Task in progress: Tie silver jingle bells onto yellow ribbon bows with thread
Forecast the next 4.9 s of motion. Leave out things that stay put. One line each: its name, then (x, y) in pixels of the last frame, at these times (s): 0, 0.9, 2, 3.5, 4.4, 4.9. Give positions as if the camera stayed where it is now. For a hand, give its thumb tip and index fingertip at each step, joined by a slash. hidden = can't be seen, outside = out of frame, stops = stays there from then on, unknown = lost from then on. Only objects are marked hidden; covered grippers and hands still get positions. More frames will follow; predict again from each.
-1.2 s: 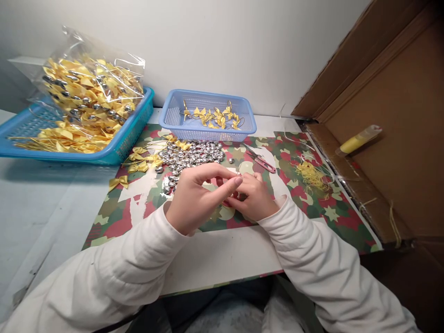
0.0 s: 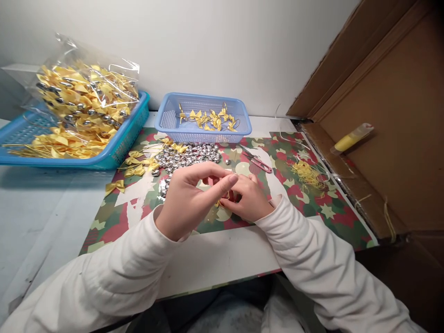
left hand: (236, 179)/(235, 187) (231, 156)/(226, 165) (217, 202)/(217, 192) (219, 199)/(215, 202) (218, 198)/(219, 201) (216, 196)/(214, 207)
right hand: (222, 198)/(225, 200) (223, 195)/(225, 198) (223, 195)/(232, 203) (226, 198)/(231, 206) (225, 196)/(231, 208) (229, 197)/(235, 208)

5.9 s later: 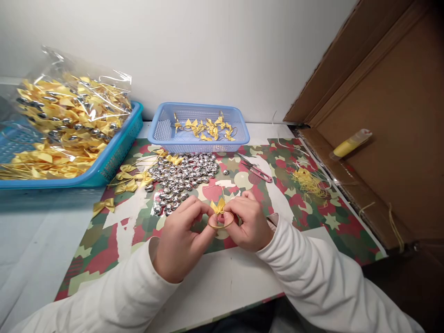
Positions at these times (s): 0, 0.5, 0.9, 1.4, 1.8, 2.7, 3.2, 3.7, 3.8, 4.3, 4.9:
yellow ribbon bow with bell: (219, 209) (219, 211) (219, 210) (219, 210) (220, 211) (218, 219) (219, 224) (213, 216) (212, 216) stops
pink thread snips: (256, 170) (256, 170) (256, 170) (256, 170) (256, 170) (256, 170) (255, 169) (244, 203) (242, 206) (236, 210) (236, 209)
left hand: (213, 213)/(213, 224) (216, 215)/(213, 228) (210, 212)/(209, 226) (213, 214)/(211, 227) (215, 214)/(213, 228) (225, 224)/(215, 206) (227, 224)/(207, 217) (222, 214)/(201, 214) (222, 214)/(201, 214) (221, 220)/(202, 217) (221, 222)/(202, 218)
right hand: (227, 215)/(230, 223) (226, 215)/(233, 227) (228, 211)/(235, 226) (224, 217)/(231, 226) (227, 215)/(235, 228) (226, 213)/(231, 221) (253, 176)/(259, 175) (246, 205)/(251, 203) (242, 210)/(249, 208) (234, 212)/(245, 212) (233, 212)/(245, 213)

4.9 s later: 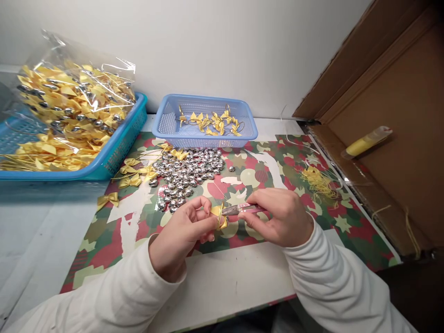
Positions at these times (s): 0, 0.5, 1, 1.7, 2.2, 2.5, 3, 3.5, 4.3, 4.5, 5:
yellow ribbon bow with bell: (219, 217) (219, 217) (217, 214) (218, 211) (222, 221) (220, 210) (222, 209) (224, 212) (225, 215) (225, 217) (223, 213)
pink thread snips: (244, 209) (246, 210) (242, 210) (255, 198) (254, 184) (261, 186) stops
left hand: (227, 220)/(207, 216) (226, 217)/(207, 216) (226, 217)/(207, 217) (227, 214)/(204, 214) (228, 226)/(218, 199) (227, 210)/(214, 200) (226, 210)/(219, 200) (226, 213)/(214, 215) (221, 213)/(218, 219) (226, 217)/(221, 216) (220, 212)/(220, 204)
right hand: (240, 211)/(252, 212) (242, 211)/(253, 213) (241, 213)/(251, 212) (253, 198)/(260, 200) (249, 185)/(255, 185) (239, 200)/(245, 193) (232, 213)/(234, 218) (232, 218)/(239, 221) (236, 215)/(237, 226) (236, 215)/(234, 223) (246, 192)/(246, 189)

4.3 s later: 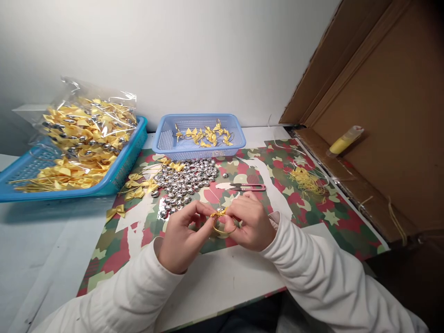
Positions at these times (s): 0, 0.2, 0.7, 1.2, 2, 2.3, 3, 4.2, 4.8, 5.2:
yellow ribbon bow with bell: (219, 216) (219, 218) (217, 215) (220, 219) (212, 211) (213, 210) (213, 208) stops
pink thread snips: (248, 187) (248, 187) (248, 187) (243, 187) (226, 205) (225, 206) (240, 190) (227, 208) (225, 209) (225, 211)
left hand: (216, 215)/(213, 220) (219, 218)/(215, 218) (214, 213)/(214, 207) (218, 218)/(213, 224) (213, 214)/(213, 214) (213, 215)/(214, 215) (216, 210)/(203, 214) stops
right hand: (229, 215)/(231, 226) (228, 216)/(228, 224) (238, 195)/(238, 192) (245, 184)/(253, 189) (230, 207)/(231, 213) (229, 206)/(231, 216) (245, 192)/(240, 202) (224, 212)/(226, 205) stops

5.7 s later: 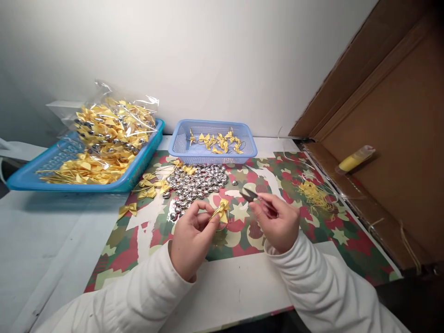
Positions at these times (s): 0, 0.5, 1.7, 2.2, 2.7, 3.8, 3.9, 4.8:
yellow ribbon bow with bell: (222, 210) (209, 139) hidden hidden hidden hidden hidden hidden
pink thread snips: (257, 200) (255, 195) (268, 201) stops
thin yellow thread: hidden (213, 225) hidden hidden (216, 210) (219, 211) (218, 207) (218, 214)
left hand: (224, 213)/(212, 214) (208, 144)/(203, 144) (195, 217)/(199, 214) (193, 210)/(201, 205) (219, 217)/(218, 213) (222, 215)/(217, 223) (219, 209)/(216, 219) (225, 219)/(219, 224)
right hand: (251, 202)/(253, 198) (250, 195)/(255, 198) (210, 231)/(214, 222) (214, 214)/(217, 219) (218, 208)/(221, 218) (224, 206)/(225, 213) (226, 205)/(227, 213) (221, 211)/(222, 217)

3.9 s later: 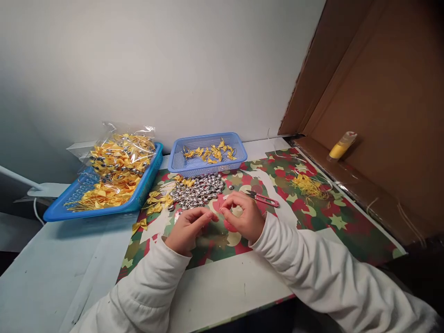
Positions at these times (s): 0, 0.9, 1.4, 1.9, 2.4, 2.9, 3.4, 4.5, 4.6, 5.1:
thin yellow thread: (217, 212) (218, 218) (218, 217) (217, 220) (217, 222) (216, 221) (213, 221) (214, 218) stops
left hand: (216, 212)/(216, 222) (222, 220)/(218, 227) (220, 217)/(216, 222) (214, 216)/(210, 225) (213, 221)/(210, 231) (212, 224)/(206, 229) (210, 223)/(207, 226) (206, 214)/(199, 222) (206, 214)/(200, 221) (209, 215)/(205, 223)
right hand: (222, 208)/(224, 215) (218, 214)/(220, 219) (213, 217)/(222, 220) (214, 219)/(223, 221) (216, 218)/(221, 223) (214, 217)/(221, 222) (214, 220)/(217, 221) (216, 223)/(223, 225) (217, 225)/(223, 227) (218, 219)/(217, 218)

